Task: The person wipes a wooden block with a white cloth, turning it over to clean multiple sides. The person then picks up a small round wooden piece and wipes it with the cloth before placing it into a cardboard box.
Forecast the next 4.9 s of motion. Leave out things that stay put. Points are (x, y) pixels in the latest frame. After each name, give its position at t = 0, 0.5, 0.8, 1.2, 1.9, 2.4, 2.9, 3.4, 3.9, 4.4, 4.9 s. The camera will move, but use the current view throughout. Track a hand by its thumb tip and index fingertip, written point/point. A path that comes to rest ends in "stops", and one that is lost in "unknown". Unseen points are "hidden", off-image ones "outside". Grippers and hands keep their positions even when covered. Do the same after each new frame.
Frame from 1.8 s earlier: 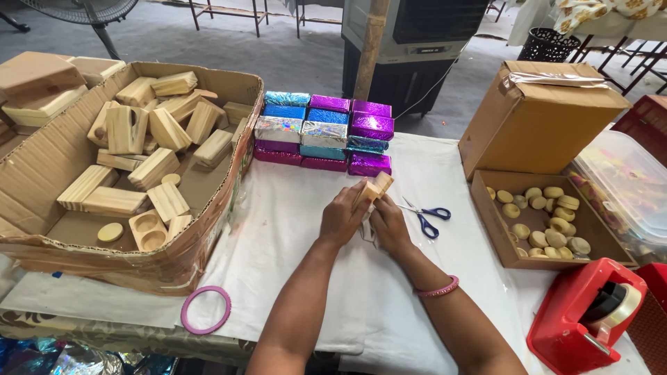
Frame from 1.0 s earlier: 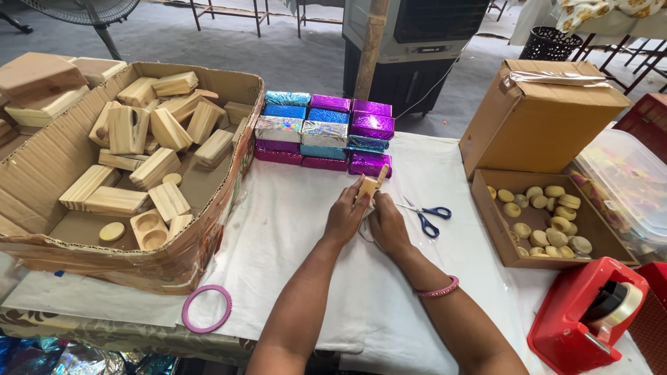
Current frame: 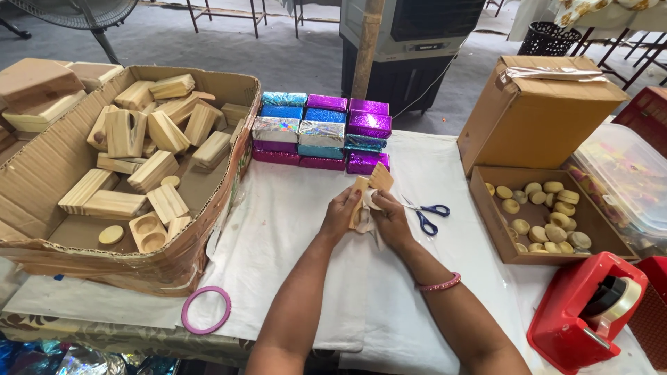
wooden block with swivel lid: (365, 195) (366, 198) (366, 198) (367, 197) (334, 180) (352, 186) (387, 217) (365, 193) (361, 193) (363, 193) (358, 188)
white cloth: (369, 214) (369, 210) (372, 217) (368, 218) (350, 208) (360, 203) (414, 178) (373, 193) (372, 200) (371, 199) (359, 211)
left hand: (358, 192)/(365, 185) (364, 193)/(368, 185) (363, 193)/(368, 186) (364, 194)/(367, 184) (324, 177)/(333, 168) (341, 181)/(353, 172) (381, 214)/(388, 214) (361, 191)/(371, 188) (355, 188)/(366, 188) (357, 188)/(367, 189) (347, 185)/(357, 182)
right hand: (369, 208)/(367, 198) (372, 207)/(372, 195) (372, 209)/(368, 198) (372, 211)/(373, 205) (357, 225)/(357, 217) (356, 213)/(360, 201) (405, 189)/(411, 178) (370, 204)/(370, 190) (368, 203)/(367, 194) (372, 206)/(371, 190) (359, 218)/(358, 208)

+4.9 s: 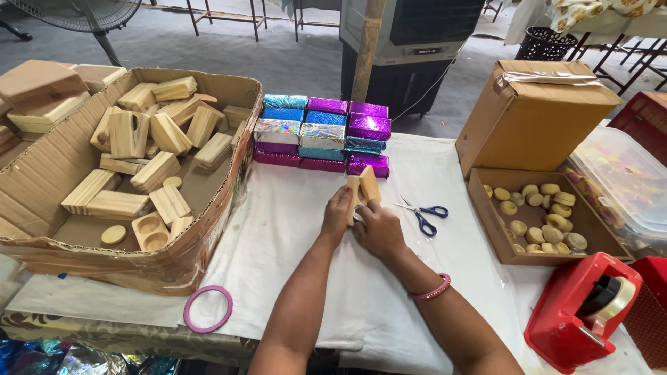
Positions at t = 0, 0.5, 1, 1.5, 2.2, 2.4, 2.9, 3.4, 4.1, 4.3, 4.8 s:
wooden block with swivel lid: (359, 192) (357, 192) (358, 190) (370, 196) (368, 203) (373, 205) stops
white cloth: (360, 215) (362, 215) (363, 217) (381, 203) (390, 205) (389, 214) (386, 222) (383, 222) (384, 212) (387, 211) (393, 206)
left hand: (348, 189)/(357, 186) (347, 188)/(357, 186) (345, 188)/(355, 185) (360, 195)/(367, 192) (359, 193)/(367, 190) (366, 195)/(371, 185) (370, 196)/(372, 184) (369, 196)/(371, 184) (374, 201)/(375, 186) stops
right hand: (359, 221)/(359, 212) (363, 221)/(356, 217) (363, 223)/(363, 214) (376, 210)/(376, 196) (386, 204)/(386, 196) (401, 196)/(403, 185) (387, 203)/(391, 197) (387, 203)/(391, 196) (384, 205)/(387, 198) (396, 194)/(399, 192) (396, 198)/(398, 184)

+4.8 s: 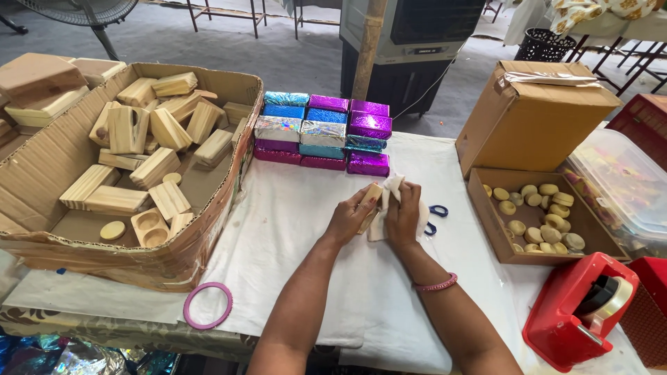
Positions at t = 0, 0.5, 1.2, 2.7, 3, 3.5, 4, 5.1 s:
wooden block with swivel lid: (371, 204) (366, 202) (361, 202) (375, 203) (364, 199) (357, 197) (365, 205) (330, 190)
white cloth: (390, 203) (383, 214) (377, 206) (395, 191) (390, 193) (377, 191) (380, 196) (354, 191)
left hand: (374, 200)/(374, 184) (368, 195)/(370, 184) (350, 194)/(360, 175) (366, 194)/(380, 194) (361, 190)/(371, 188) (341, 185)/(347, 179) (355, 187)/(374, 201) (327, 181)/(347, 180)
right hand: (393, 195)/(395, 181) (387, 195)/(394, 189) (364, 205)/(372, 197) (399, 198)/(398, 181) (373, 206)/(370, 194) (371, 205)/(373, 189) (369, 199)/(376, 196) (349, 217)/(350, 205)

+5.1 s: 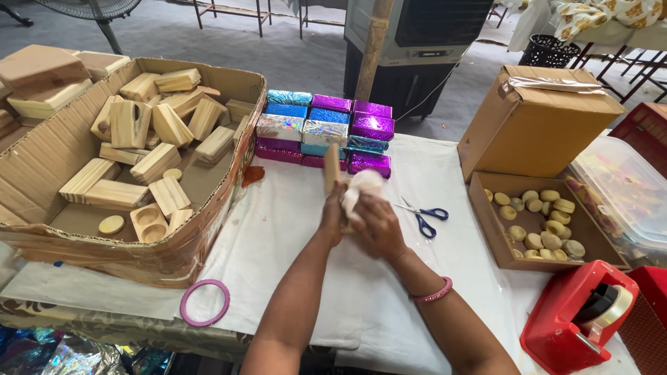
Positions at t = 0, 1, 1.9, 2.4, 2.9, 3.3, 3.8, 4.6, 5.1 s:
wooden block with swivel lid: (336, 191) (339, 193) (331, 192) (344, 191) (352, 190) (354, 191) (347, 190) (342, 187) (347, 194)
white cloth: (361, 192) (357, 197) (351, 212) (359, 215) (363, 210) (363, 220) (367, 213) (356, 212) (379, 210)
left hand: (333, 182)/(352, 181) (328, 179)/(349, 173) (325, 179)/(339, 173) (352, 184)/(358, 181) (359, 195)/(357, 171) (358, 193)/(367, 184) (352, 189)/(356, 191) (345, 185)/(342, 173) (344, 186)/(354, 179)
right hand: (354, 218)/(355, 206) (341, 223)/(352, 196) (342, 222)/(344, 215) (360, 217)/(363, 203) (363, 217)/(362, 200) (368, 215)/(364, 208) (370, 220)/(368, 211) (351, 229)/(357, 207) (374, 201)/(384, 191)

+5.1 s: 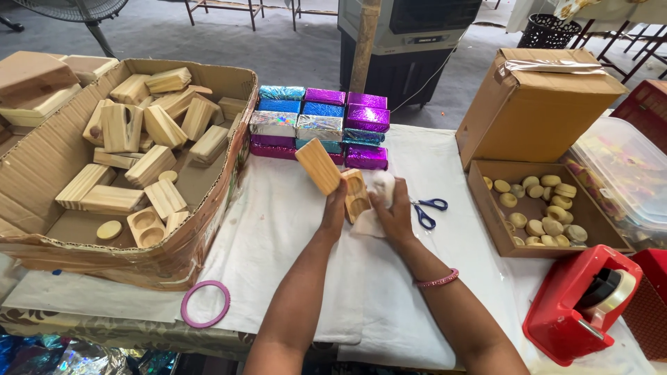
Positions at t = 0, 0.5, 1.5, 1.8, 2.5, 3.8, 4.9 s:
wooden block with swivel lid: (345, 187) (325, 187) (348, 184) (330, 187) (330, 183) (349, 185) (356, 190)
white cloth: (377, 202) (351, 203) (365, 212) (359, 218) (361, 204) (364, 201) (354, 211)
left hand: (342, 179)/(351, 172) (308, 176)/(321, 174) (353, 184)/(356, 191) (319, 177)/(313, 162) (323, 176)/(338, 170) (353, 187)/(362, 177) (336, 176)/(354, 172)
right hand: (372, 192)/(382, 182) (346, 216)/(347, 195) (356, 204)/(365, 183) (347, 214)/(348, 210) (344, 217)/(353, 193) (369, 209)/(357, 195) (346, 224)/(348, 200)

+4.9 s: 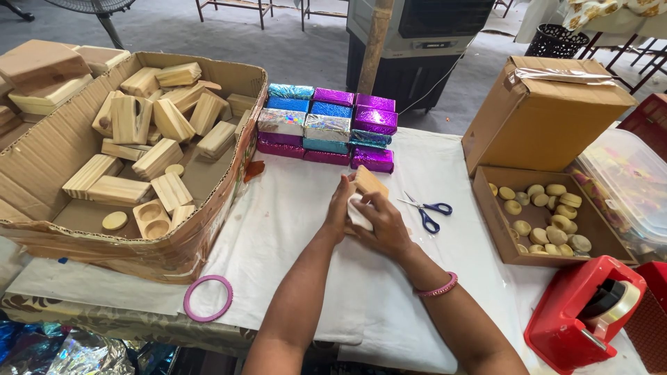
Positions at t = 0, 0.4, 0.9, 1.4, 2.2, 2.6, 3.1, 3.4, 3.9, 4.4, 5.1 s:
wooden block with swivel lid: (362, 191) (355, 200) (361, 205) (362, 206) (357, 199) (371, 210) (372, 212) (370, 213) (370, 213) (344, 191) (353, 194)
white cloth: (360, 211) (392, 192) (399, 184) (401, 184) (389, 190) (410, 183) (416, 180) (407, 179) (411, 179) (367, 194) (383, 197)
left hand: (342, 176)/(360, 173) (355, 187)/(350, 174) (368, 202)/(367, 181) (369, 206)/(368, 178) (358, 200)/(353, 175) (379, 206)/(386, 193) (377, 192)/(385, 197) (375, 191)/(385, 200) (369, 188)/(387, 191) (330, 178)/(352, 170) (350, 185)/(360, 177)
right hand: (351, 224)/(354, 200) (387, 189)/(395, 177) (378, 192)/(379, 178) (377, 193)/(378, 183) (377, 200)/(378, 191) (393, 189)/(393, 183) (394, 194)/(394, 179) (386, 198)/(386, 182) (385, 194)/(389, 176) (360, 212)/(357, 199) (363, 211)/(357, 200)

